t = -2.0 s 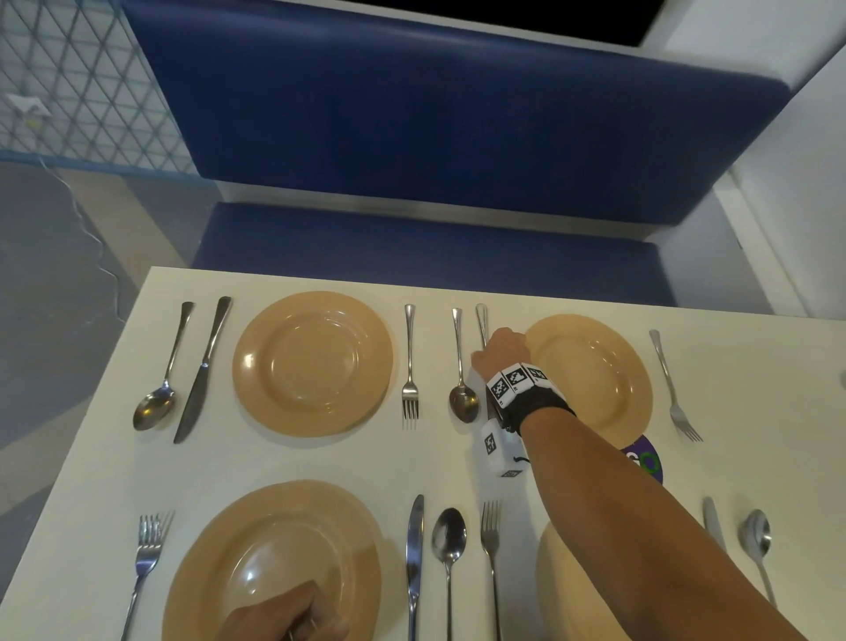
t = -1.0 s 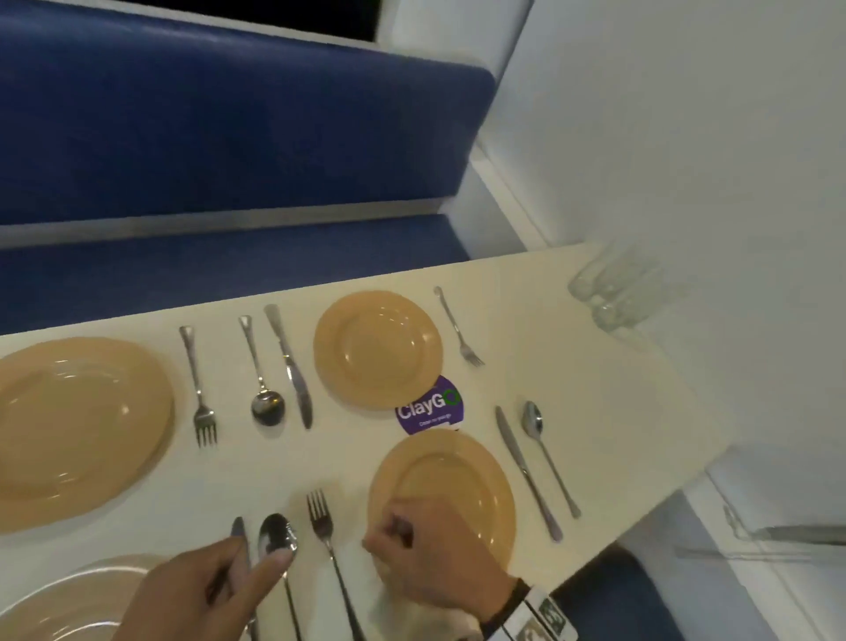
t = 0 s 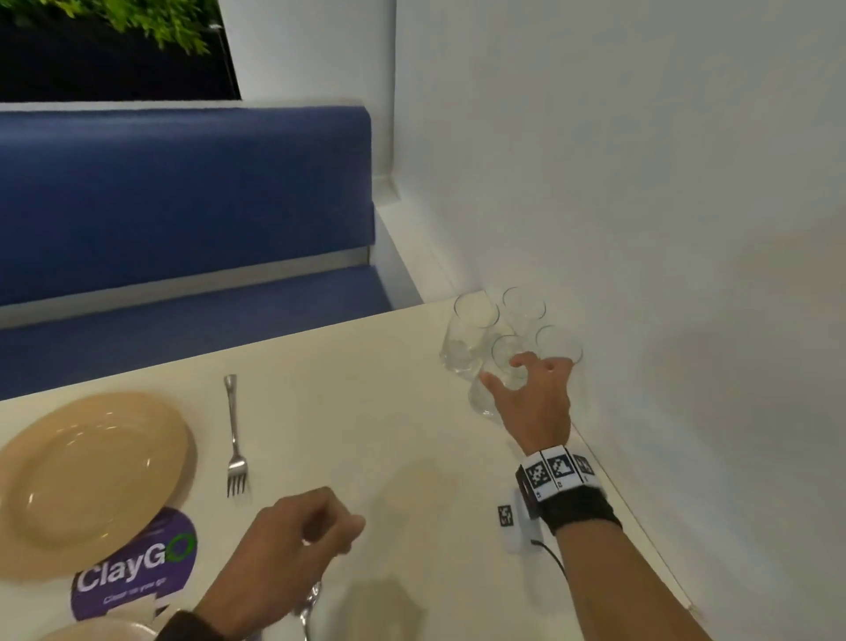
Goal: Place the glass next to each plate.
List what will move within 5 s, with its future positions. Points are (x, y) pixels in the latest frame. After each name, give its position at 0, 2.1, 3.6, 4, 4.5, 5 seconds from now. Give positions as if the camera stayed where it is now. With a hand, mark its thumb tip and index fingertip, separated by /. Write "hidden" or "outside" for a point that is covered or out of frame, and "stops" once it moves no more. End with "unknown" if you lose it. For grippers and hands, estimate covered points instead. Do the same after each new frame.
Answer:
clear drinking glass: (500, 375) hidden outside outside outside outside
clear drinking glass: (555, 354) hidden (157, 574) (158, 573) (148, 573) (148, 573)

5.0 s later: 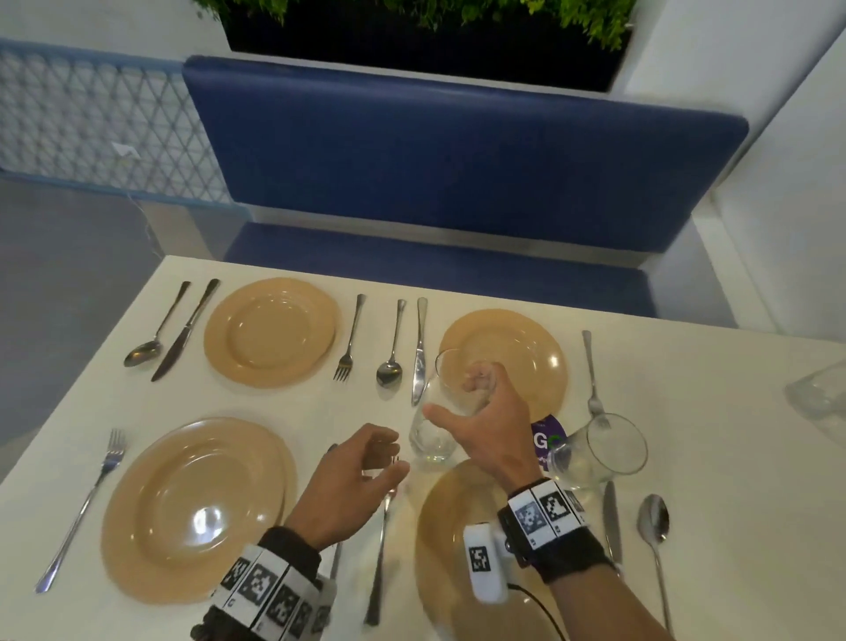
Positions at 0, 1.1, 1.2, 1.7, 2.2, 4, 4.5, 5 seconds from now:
left hand: (407, 464)/(399, 437) (398, 445)/(428, 392) (398, 446)/(430, 391) (401, 445)/(430, 390) (540, 555)/(468, 541) unknown
right hand: (426, 408)/(463, 371) (416, 437)/(441, 400) (415, 436)/(441, 399) (417, 438)/(444, 399) (628, 467)/(632, 490) unknown

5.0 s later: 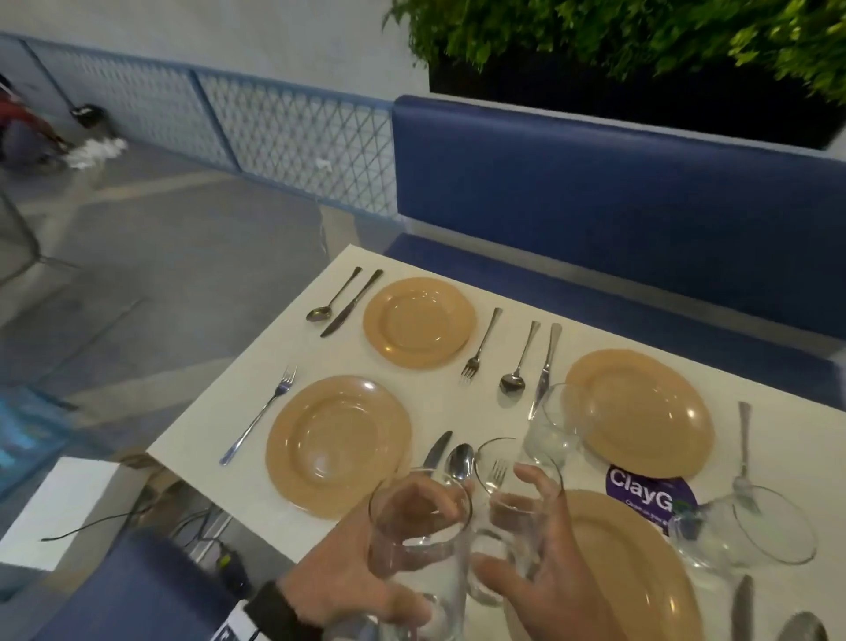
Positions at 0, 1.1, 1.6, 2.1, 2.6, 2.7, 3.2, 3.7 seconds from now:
clear drinking glass: hidden (241, 340) (241, 328) (288, 300) (324, 309) (326, 310) (333, 310) (337, 307)

